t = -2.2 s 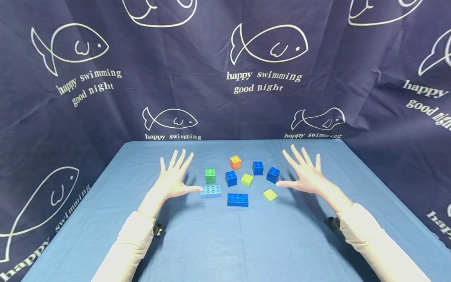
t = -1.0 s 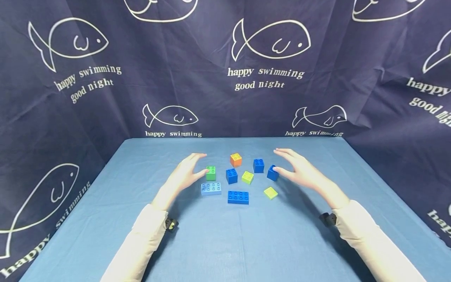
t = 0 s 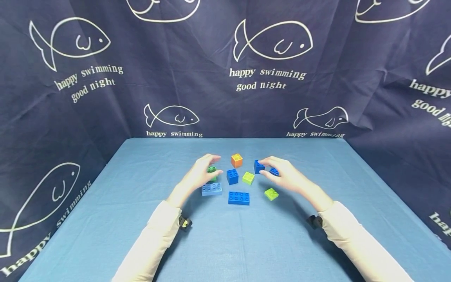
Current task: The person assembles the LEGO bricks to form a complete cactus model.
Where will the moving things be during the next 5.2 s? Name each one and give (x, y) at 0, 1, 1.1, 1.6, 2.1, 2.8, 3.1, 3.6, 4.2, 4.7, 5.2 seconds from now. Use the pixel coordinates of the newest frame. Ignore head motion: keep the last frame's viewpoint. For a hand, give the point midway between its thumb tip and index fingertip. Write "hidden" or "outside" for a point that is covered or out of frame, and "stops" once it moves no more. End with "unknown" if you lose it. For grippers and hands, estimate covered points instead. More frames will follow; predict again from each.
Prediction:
small dark blue square brick: (233, 176) (233, 176) (233, 176) (233, 176) (231, 176) (231, 177) (231, 177) (232, 177) (235, 181) (238, 185) (242, 189)
long dark blue brick: (239, 198) (239, 198) (239, 198) (239, 198) (239, 198) (239, 198) (241, 198) (247, 189) (254, 186) (261, 184) (263, 182)
left hand: (225, 165) (236, 170) (237, 171) (238, 173) (235, 173) (235, 176) (234, 176) (235, 176) (238, 180) (241, 184) (244, 188)
right hand: (264, 169) (246, 185) (245, 187) (243, 196) (245, 199) (245, 200) (246, 199) (252, 189) (261, 186) (267, 183) (270, 182)

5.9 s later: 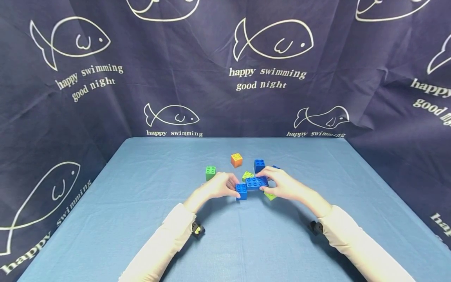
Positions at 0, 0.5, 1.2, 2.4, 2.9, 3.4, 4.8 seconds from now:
long dark blue brick: (256, 183) (256, 182) (248, 184) stops
right hand: (263, 183) (262, 182) (255, 185) stops

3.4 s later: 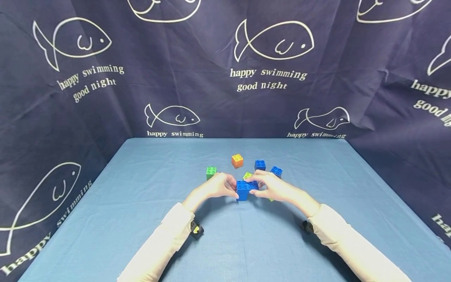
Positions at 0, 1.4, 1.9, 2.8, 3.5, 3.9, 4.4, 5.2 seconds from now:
left hand: (242, 193) (242, 193) (241, 191) (241, 179) (246, 175) (251, 174) stops

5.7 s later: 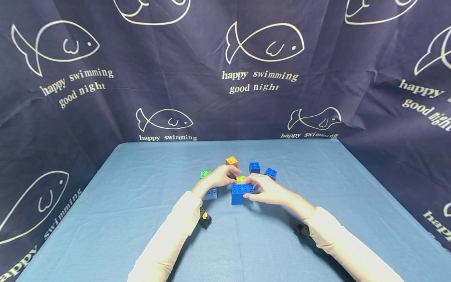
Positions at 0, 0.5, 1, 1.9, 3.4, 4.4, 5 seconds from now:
lime green square brick: (241, 180) (240, 180) (237, 180) (236, 176) (233, 173) (233, 177) (235, 179)

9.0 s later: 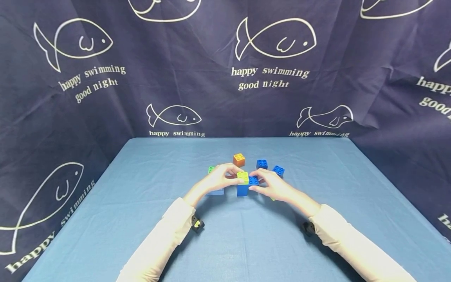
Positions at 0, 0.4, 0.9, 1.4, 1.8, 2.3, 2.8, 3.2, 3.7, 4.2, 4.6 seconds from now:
left hand: (247, 178) (247, 178) (247, 178) (241, 179) (231, 179) (223, 182) (220, 186) (219, 188) (218, 189) (217, 189) (220, 185)

